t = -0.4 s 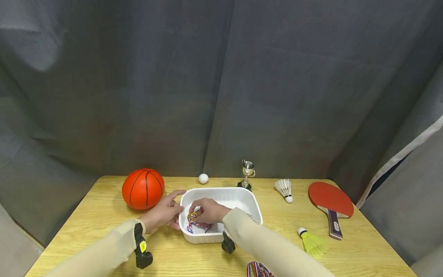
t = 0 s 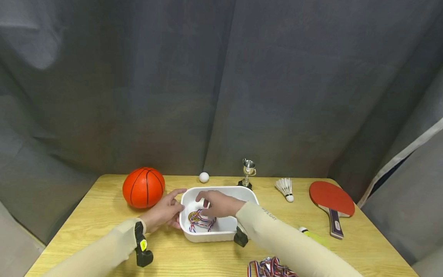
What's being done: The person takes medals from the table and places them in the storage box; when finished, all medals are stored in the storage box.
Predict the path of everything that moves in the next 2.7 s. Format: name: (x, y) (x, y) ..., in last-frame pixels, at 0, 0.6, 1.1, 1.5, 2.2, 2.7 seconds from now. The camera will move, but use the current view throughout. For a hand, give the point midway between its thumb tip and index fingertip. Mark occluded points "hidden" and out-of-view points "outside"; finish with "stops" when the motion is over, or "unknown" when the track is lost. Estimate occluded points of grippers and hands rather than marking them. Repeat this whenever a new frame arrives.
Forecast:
silver medal with striped ribbon: hidden hidden hidden hidden (256, 253) (265, 210)
right hand: (207, 207) (244, 250) unknown

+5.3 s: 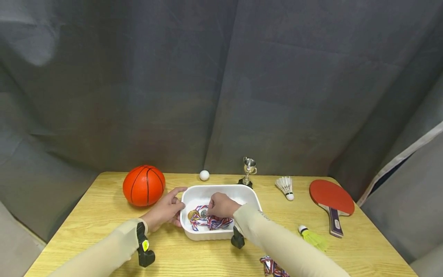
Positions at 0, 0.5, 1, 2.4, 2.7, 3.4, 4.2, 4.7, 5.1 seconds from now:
silver medal with striped ribbon: (269, 264) (269, 264) (269, 264) (269, 264) (270, 264) (271, 265) (267, 247) (270, 217) (266, 186)
right hand: (216, 212) (216, 200) (248, 203) (272, 259) (274, 258) (275, 262) (275, 243) (278, 215) (275, 188)

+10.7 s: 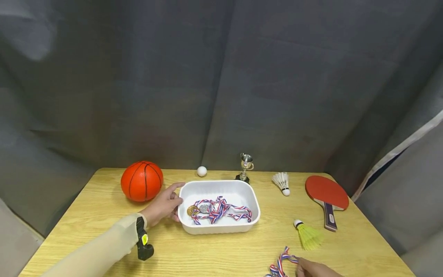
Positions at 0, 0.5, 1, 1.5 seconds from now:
gold medal with striped ribbon: hidden hidden (318, 212) (299, 153)

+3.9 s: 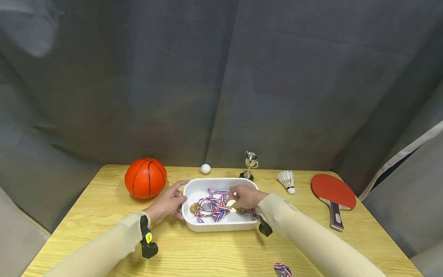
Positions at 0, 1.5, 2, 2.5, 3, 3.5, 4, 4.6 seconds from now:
silver medal with striped ribbon: (282, 270) (282, 270) (282, 270) (284, 272) (283, 270) (279, 247) (261, 203) (241, 196)

